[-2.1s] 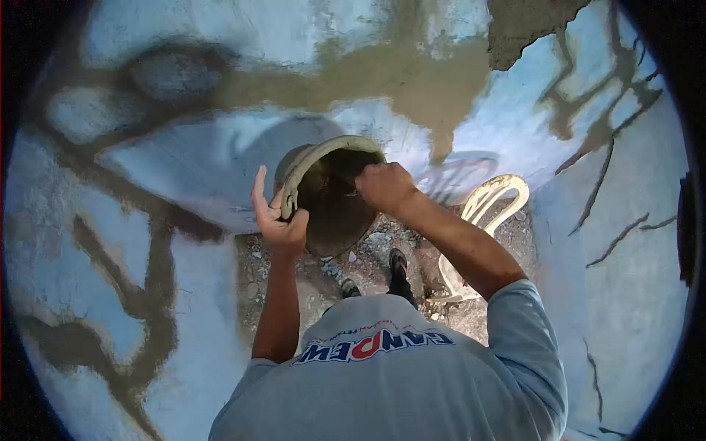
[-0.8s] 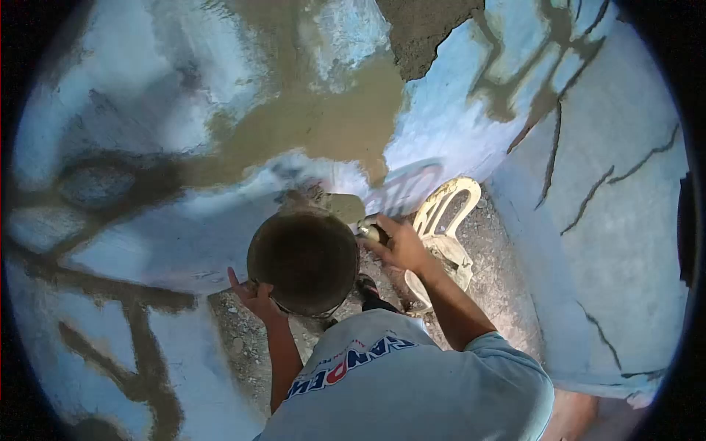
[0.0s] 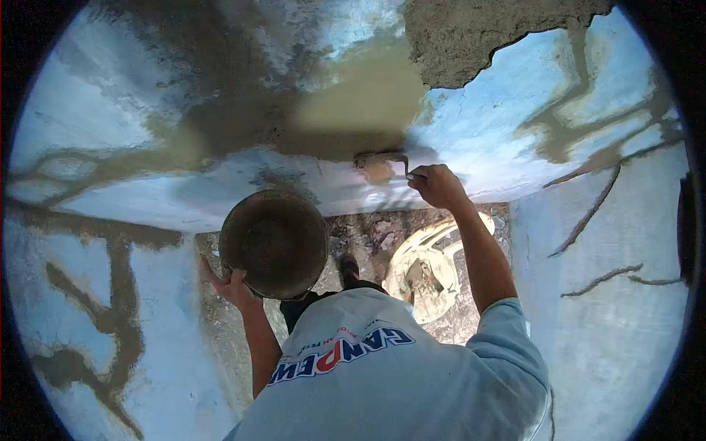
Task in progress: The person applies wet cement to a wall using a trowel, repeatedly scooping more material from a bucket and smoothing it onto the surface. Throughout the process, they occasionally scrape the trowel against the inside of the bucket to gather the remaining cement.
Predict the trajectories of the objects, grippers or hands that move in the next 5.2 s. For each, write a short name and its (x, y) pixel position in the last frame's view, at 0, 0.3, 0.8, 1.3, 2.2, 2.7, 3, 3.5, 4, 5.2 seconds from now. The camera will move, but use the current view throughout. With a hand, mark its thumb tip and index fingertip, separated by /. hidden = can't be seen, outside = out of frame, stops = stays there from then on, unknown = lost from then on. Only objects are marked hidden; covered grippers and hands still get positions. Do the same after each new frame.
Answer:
round cement bucket: (274, 244) (271, 245) (252, 242) (258, 245) (262, 240) stops
wooden-handled pointed trowel: (402, 160) (417, 175) (384, 170) (386, 163) (395, 135) (401, 146) (379, 153) (429, 145) (368, 167) (391, 171)
left hand: (240, 266)/(205, 255) (238, 267)/(206, 257) (223, 267)/(190, 260) (229, 269)/(199, 261) (234, 262)/(202, 254) stops
right hand: (411, 181)/(415, 179) (425, 199)/(426, 196) (394, 191)/(394, 183) (396, 186)/(397, 176) (410, 164)/(412, 153) (416, 179)/(416, 168) (394, 174)/(397, 169) (444, 170)/(446, 162) (381, 190)/(382, 179) (400, 192)/(402, 184)

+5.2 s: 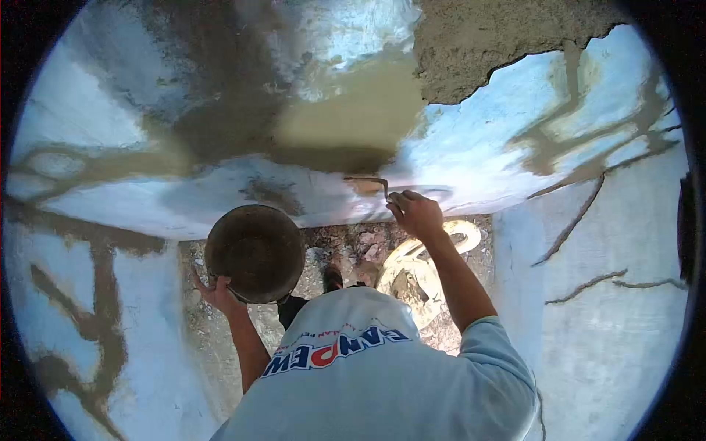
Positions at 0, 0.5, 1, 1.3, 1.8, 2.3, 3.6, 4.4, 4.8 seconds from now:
round cement bucket: (254, 254) (252, 257) (253, 260) (247, 265) (246, 261) (248, 262) (231, 256) (239, 253) (242, 253)
wooden-handled pointed trowel: (382, 183) (426, 144) (376, 157) (411, 155) (367, 166) (423, 144) (235, 270) (250, 258) (250, 242)
left hand: (224, 275)/(194, 264) (223, 278)/(193, 269) (224, 285)/(192, 275) (222, 289)/(190, 281) (222, 287)/(190, 277) (221, 284)/(188, 273) (199, 294)/(140, 284) (210, 289)/(151, 276) (210, 283)/(153, 271)
right hand: (390, 204)/(393, 196) (435, 175)/(438, 165) (388, 182)/(391, 176) (426, 182)/(429, 174) (380, 186)/(383, 179) (433, 177)/(437, 168) (257, 262)/(256, 255) (272, 244)/(273, 239) (269, 233)/(270, 231)

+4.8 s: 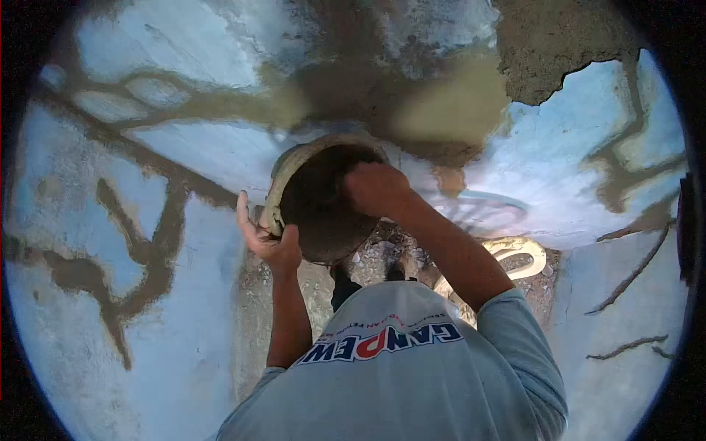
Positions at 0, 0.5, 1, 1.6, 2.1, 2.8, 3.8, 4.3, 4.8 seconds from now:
round cement bucket: (327, 198) (325, 199) (330, 201) (331, 201) (327, 199) (318, 204) (319, 229) (311, 239) (313, 233)
wooden-handled pointed trowel: (334, 196) (338, 204) (337, 213) (337, 212) (325, 200) (303, 218) (463, 198) (472, 175) (479, 171)
left hand: (288, 218)/(237, 192) (288, 218)/(237, 194) (295, 218)/(246, 190) (297, 221)/(250, 193) (294, 217)/(244, 187) (276, 228)/(217, 211) (289, 246)/(254, 230) (284, 260)/(250, 246) (287, 253)/(256, 236)
right hand: (355, 191)/(356, 192) (358, 193)/(359, 192) (356, 204)/(360, 203) (359, 212)/(360, 206) (347, 201)/(349, 198) (333, 222)/(333, 218) (473, 219)/(477, 212) (479, 195)/(481, 194) (488, 189)/(490, 193)

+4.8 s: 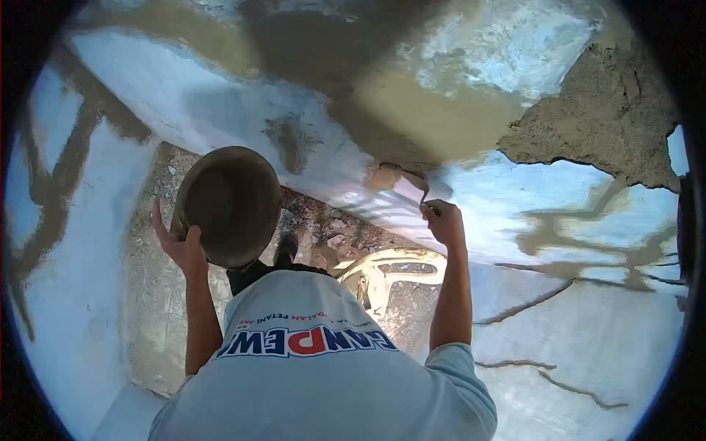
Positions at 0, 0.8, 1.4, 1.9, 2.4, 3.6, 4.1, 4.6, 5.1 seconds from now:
round cement bucket: (227, 207) (228, 207) (231, 211) (236, 209) (242, 199) (208, 190) (213, 191) (213, 187) (209, 186)
wooden-handled pointed trowel: (421, 185) (415, 181) (425, 188) (418, 175) (429, 226) (356, 159) (386, 178) (380, 177) (351, 185)
left hand: (194, 228)/(161, 199) (195, 225)/(160, 200) (199, 229)/(164, 201) (201, 225)/(168, 195) (204, 203)/(173, 172) (175, 167)/(179, 124) (182, 167)/(185, 125) (184, 163)/(187, 124) (179, 165)/(185, 123)
right hand: (425, 206)/(424, 210) (412, 202)/(417, 199) (420, 212)/(425, 207) (420, 198)/(424, 198) (429, 249)/(431, 249) (347, 177)/(350, 175) (380, 193)/(381, 192) (367, 190)/(369, 188) (338, 195)/(336, 191)

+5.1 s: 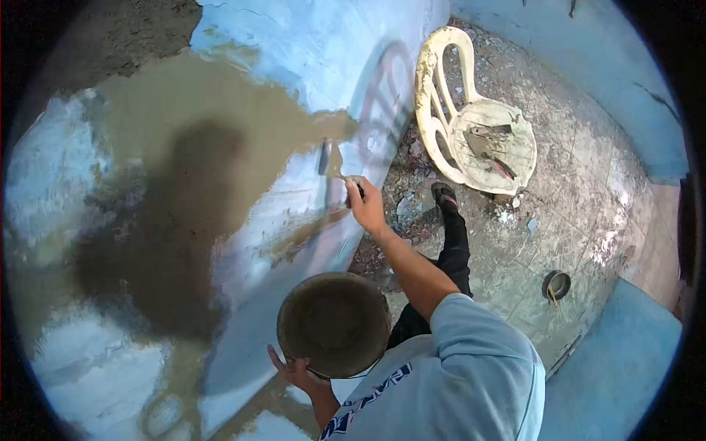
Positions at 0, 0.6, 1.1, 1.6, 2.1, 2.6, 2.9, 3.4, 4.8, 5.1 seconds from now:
round cement bucket: (333, 325) (333, 324) (330, 325) (301, 308) (272, 336) (289, 345) (288, 347) (275, 343) (272, 355) (264, 354)
wooden-handled pointed trowel: (336, 168) (292, 154) (322, 145) (391, 209) (326, 298) (278, 296) (279, 282) (337, 273) (292, 287) (309, 291)
left hand: (305, 356)/(273, 345) (303, 355)/(275, 342) (304, 357)/(271, 346) (281, 344)/(246, 331) (256, 340)/(205, 320) (253, 334)/(209, 305) (251, 334)/(204, 310) (256, 340)/(207, 326) (255, 353)/(201, 342) (251, 353)/(198, 343)
right hand: (349, 184)/(346, 185) (307, 171)/(302, 175) (336, 159)/(336, 158) (400, 229)/(399, 217) (371, 298)/(348, 267) (291, 273)/(270, 270) (297, 268)/(303, 252) (376, 259)/(360, 239) (332, 272)/(307, 263) (349, 283)/(336, 266)

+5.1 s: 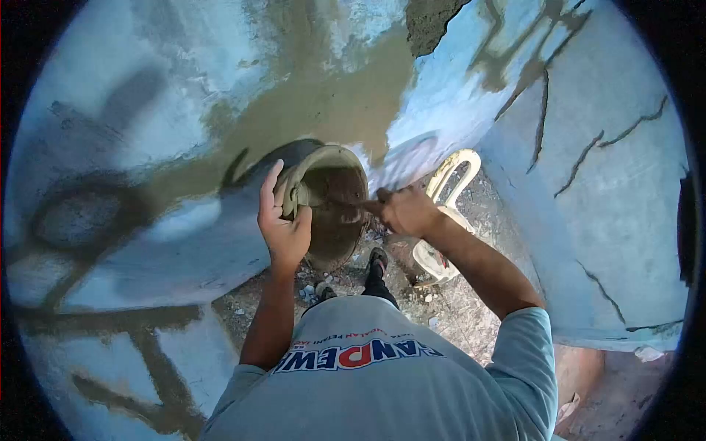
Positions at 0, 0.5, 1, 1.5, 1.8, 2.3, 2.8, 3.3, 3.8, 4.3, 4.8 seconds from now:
round cement bucket: (325, 206) (335, 207) (335, 204) (329, 202) (331, 204) (340, 198) (350, 220) (373, 242) (410, 213) (416, 199) (399, 201)
wooden-handled pointed trowel: (346, 207) (351, 198) (338, 209) (309, 216) (301, 215) (327, 221) (413, 222) (459, 174) (506, 185) (514, 199) (527, 222)
left hand: (301, 205)/(277, 161) (312, 210)/(286, 165) (297, 217)/(253, 180) (288, 224)/(235, 190) (290, 230)/(238, 196) (302, 232)/(255, 200) (313, 229)/(280, 193) (336, 215)/(327, 165) (372, 187)/(358, 162) (357, 235)/(360, 208) (326, 244)/(343, 208)
right hand: (386, 212)/(376, 203) (383, 197)/(370, 186) (369, 220)/(373, 212) (343, 230)/(341, 215) (341, 232)/(340, 226) (354, 222)/(342, 227) (410, 261)/(407, 266) (420, 216)/(426, 215) (464, 204)/(469, 200) (465, 207)/(473, 209) (495, 243)/(498, 243)

